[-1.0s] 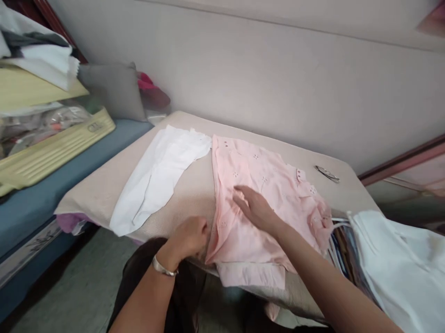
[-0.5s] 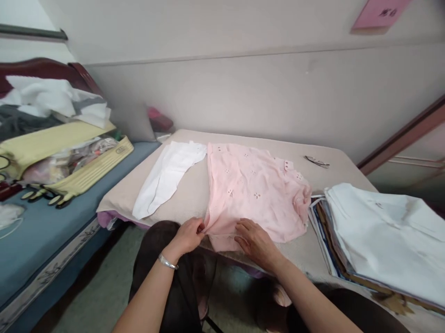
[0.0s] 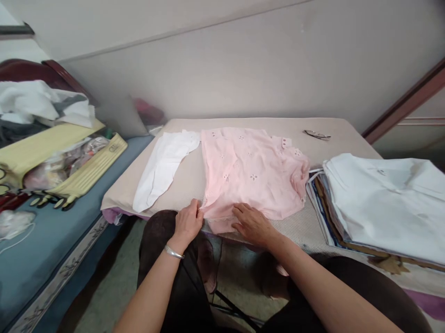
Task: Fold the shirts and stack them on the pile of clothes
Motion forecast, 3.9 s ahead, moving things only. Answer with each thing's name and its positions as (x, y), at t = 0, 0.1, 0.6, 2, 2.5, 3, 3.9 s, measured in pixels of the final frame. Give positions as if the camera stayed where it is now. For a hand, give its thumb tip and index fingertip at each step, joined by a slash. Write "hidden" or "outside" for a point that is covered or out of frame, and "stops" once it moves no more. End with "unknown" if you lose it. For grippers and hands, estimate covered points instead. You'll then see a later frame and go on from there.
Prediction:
pink eyelet shirt: (250, 176) (250, 175) (251, 175) (248, 184) (245, 186) (243, 184) (251, 176)
left hand: (199, 210)/(199, 210) (201, 212)/(201, 209) (198, 163)/(198, 166) (221, 142)/(215, 138) (221, 144)/(214, 138) (221, 143)/(215, 139) (266, 134)/(263, 132)
right hand: (234, 223)/(233, 215) (235, 224)/(232, 215) (213, 225)/(207, 201) unknown

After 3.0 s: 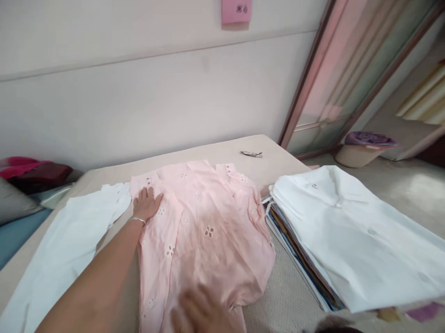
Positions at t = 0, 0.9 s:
left hand: (160, 194)/(152, 189) (207, 168)/(204, 167)
right hand: (184, 317)/(191, 300) (267, 261)/(271, 263)

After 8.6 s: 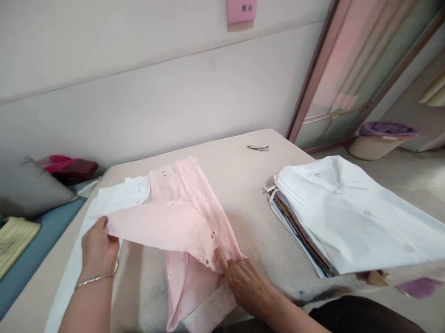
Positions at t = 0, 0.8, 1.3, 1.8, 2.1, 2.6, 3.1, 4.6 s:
pink eyelet shirt: (197, 231) (187, 234) (188, 236) (191, 231) (195, 224) (195, 223) (198, 222) (191, 223)
left hand: (112, 215)/(107, 216) (80, 227)/(74, 234) (84, 228)/(69, 240) (124, 184)/(125, 187) (184, 169)/(181, 168) (177, 177)/(174, 173) (196, 172)/(194, 169) (201, 251)/(213, 234)
right hand: (234, 275)/(218, 251) (244, 271)/(223, 252) (236, 273)/(225, 257) (212, 268)/(206, 258) (216, 248)/(212, 244) (217, 248)/(214, 243) (219, 258)/(215, 248) (239, 240)/(245, 247)

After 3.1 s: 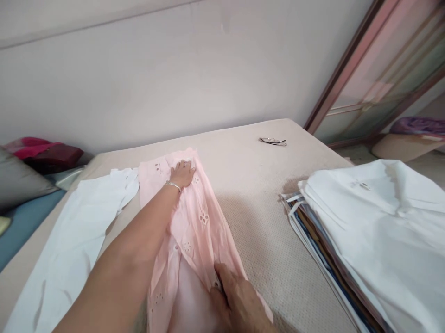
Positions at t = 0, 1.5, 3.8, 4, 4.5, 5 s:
pink eyelet shirt: (193, 233) (183, 241) (192, 239) (196, 225) (194, 229) (196, 235)
left hand: (195, 168)/(193, 163) (193, 285)/(211, 260) (192, 154)/(184, 151) (195, 159)/(185, 156) (196, 174)/(187, 166) (166, 201)/(166, 197)
right hand: (218, 289)/(212, 273) (248, 272)/(256, 284) unknown

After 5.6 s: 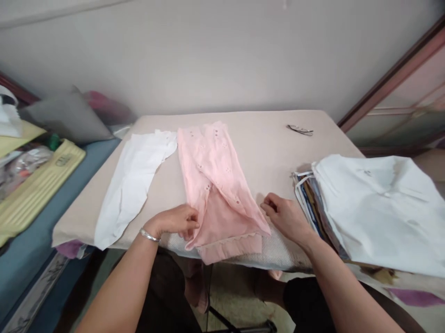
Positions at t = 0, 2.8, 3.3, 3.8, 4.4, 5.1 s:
pink eyelet shirt: (216, 183) (214, 181) (213, 180) (209, 173) (216, 171) (213, 169)
left hand: (201, 230)/(194, 235) (223, 148)/(218, 140) (227, 154)/(223, 147) (219, 152)/(219, 147) (196, 140)/(200, 140) (179, 139)/(198, 143)

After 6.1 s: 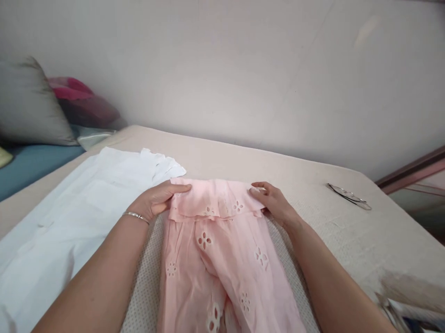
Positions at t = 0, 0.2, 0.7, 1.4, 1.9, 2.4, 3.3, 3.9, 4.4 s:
left hand: (194, 187)/(195, 186) (186, 181)/(182, 186) (183, 189)/(174, 192) (219, 214)/(223, 191) (213, 191)/(211, 195) (217, 204)/(217, 204) (227, 206)/(227, 209) (221, 212)/(226, 209) (196, 186)/(197, 182)
right hand: (251, 188)/(252, 186) (261, 179)/(258, 185) (253, 194)/(256, 188) (239, 210)/(233, 202) (230, 214)/(234, 216) (225, 209)/(228, 211) (258, 186)/(258, 194) (248, 193)/(250, 185) (225, 204)/(223, 186)

